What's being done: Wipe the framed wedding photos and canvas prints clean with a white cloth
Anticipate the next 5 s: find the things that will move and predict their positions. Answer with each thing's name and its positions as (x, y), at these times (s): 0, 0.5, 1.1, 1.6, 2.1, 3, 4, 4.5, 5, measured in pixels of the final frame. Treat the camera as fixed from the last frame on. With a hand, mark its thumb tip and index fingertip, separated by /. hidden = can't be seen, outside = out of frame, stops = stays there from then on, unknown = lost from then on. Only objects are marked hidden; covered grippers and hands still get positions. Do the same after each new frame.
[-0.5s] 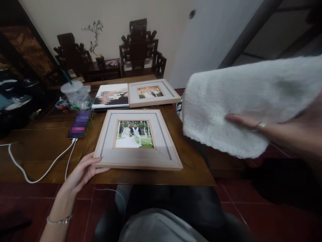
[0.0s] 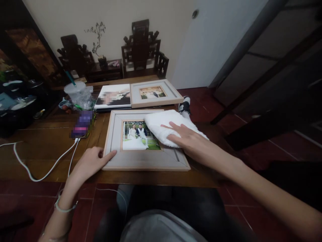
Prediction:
white fluffy cloth: (171, 128) (171, 127) (169, 124) (136, 108) (165, 105) (170, 114) (150, 144) (168, 100) (164, 126)
left hand: (118, 151)/(105, 162) (114, 132)/(125, 124) (120, 130)/(122, 123) (123, 133)/(123, 124) (116, 134)/(124, 124) (116, 133)/(126, 123) (117, 129)/(124, 123) stops
right hand: (181, 139)/(164, 139) (179, 139)/(163, 141) (182, 137)/(165, 136) (132, 117)/(123, 117) (167, 114)/(153, 117) (176, 124)/(160, 125) (147, 157)/(134, 160) (180, 113)/(165, 113) (171, 138)/(153, 138)

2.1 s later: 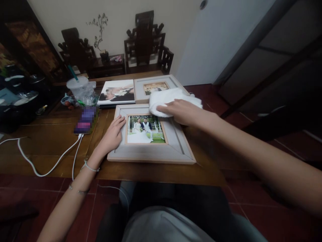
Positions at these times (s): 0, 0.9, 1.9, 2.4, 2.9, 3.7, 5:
white fluffy cloth: (172, 101) (177, 111) (157, 141) (176, 95) (171, 122) (165, 105) (173, 139)
left hand: (119, 130)/(129, 121) (120, 129)/(130, 120) (121, 126)/(128, 119) (122, 126)/(127, 120) stops
right hand: (174, 111)/(159, 113) (183, 121)/(165, 122) (153, 154)/(139, 157) (188, 109)/(172, 109) (178, 135)/(159, 136) (166, 117)/(149, 115) (182, 159)/(151, 152)

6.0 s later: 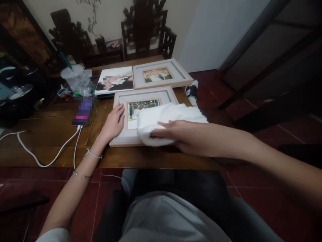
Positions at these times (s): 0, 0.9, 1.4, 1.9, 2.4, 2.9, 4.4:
white fluffy cloth: (169, 122) (161, 114) (151, 100) (155, 118) (146, 106) (141, 114) (137, 77)
left hand: (123, 115)/(127, 107) (123, 115)/(127, 108) (123, 115)/(128, 108) (122, 115)/(127, 108) (122, 108)/(125, 101) (119, 106)/(123, 99) (122, 115)/(127, 111)
right hand: (176, 139)/(148, 138) (167, 129)/(143, 130) (154, 113)/(134, 111) (158, 133)/(136, 135) (143, 116)/(128, 117) (137, 131)/(127, 133) (136, 94)/(120, 96)

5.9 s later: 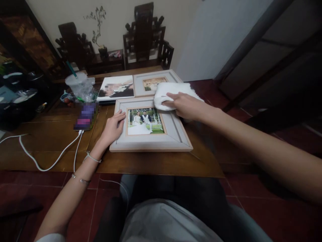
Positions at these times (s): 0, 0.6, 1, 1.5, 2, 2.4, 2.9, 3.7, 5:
white fluffy cloth: (175, 95) (194, 132) (167, 95) (178, 132) (161, 94) (170, 125) (159, 106) (157, 130) (143, 105)
left hand: (123, 121)/(129, 116) (123, 121)/(129, 116) (123, 121)/(130, 117) (123, 121)/(130, 117) (125, 121)/(129, 114) (125, 121)/(128, 114) (125, 121)/(128, 114) (125, 121)/(129, 114) (121, 114)/(123, 105)
right hand: (178, 107)/(160, 106) (204, 151)/(172, 149) (165, 106)/(152, 105) (185, 149)/(158, 149) (161, 107)/(145, 105) (174, 142)/(153, 143) (160, 118)/(140, 113) (158, 144)/(136, 144) (135, 117)/(124, 118)

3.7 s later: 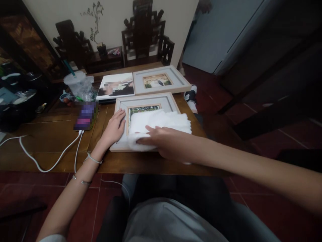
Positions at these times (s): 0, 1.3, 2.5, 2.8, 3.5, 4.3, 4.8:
white fluffy cloth: (158, 128) (143, 104) (150, 129) (198, 127) (193, 105) (160, 92) (175, 132)
left hand: (125, 120)/(129, 113) (121, 113)/(122, 104) (122, 118)/(127, 114) stops
right hand: (159, 143)/(137, 143) (136, 116)/(124, 116) (147, 147)/(133, 150) (189, 149)/(173, 152) (185, 121)/(168, 120) (161, 105)/(143, 103) (178, 153)/(151, 149)

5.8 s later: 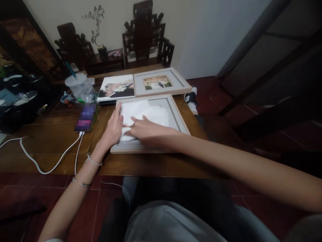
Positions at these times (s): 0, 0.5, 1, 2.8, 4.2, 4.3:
white fluffy cloth: (143, 118) (141, 104) (138, 96) (198, 129) (195, 115) (201, 123)
left hand: (121, 115)/(122, 101) (124, 117)/(125, 105) (129, 121)/(132, 116) stops
right hand: (140, 133)/(127, 139) (136, 117)/(125, 119) (132, 110)/(124, 111) (202, 146)/(181, 155) (197, 134)/(171, 134) (201, 142)/(174, 142)

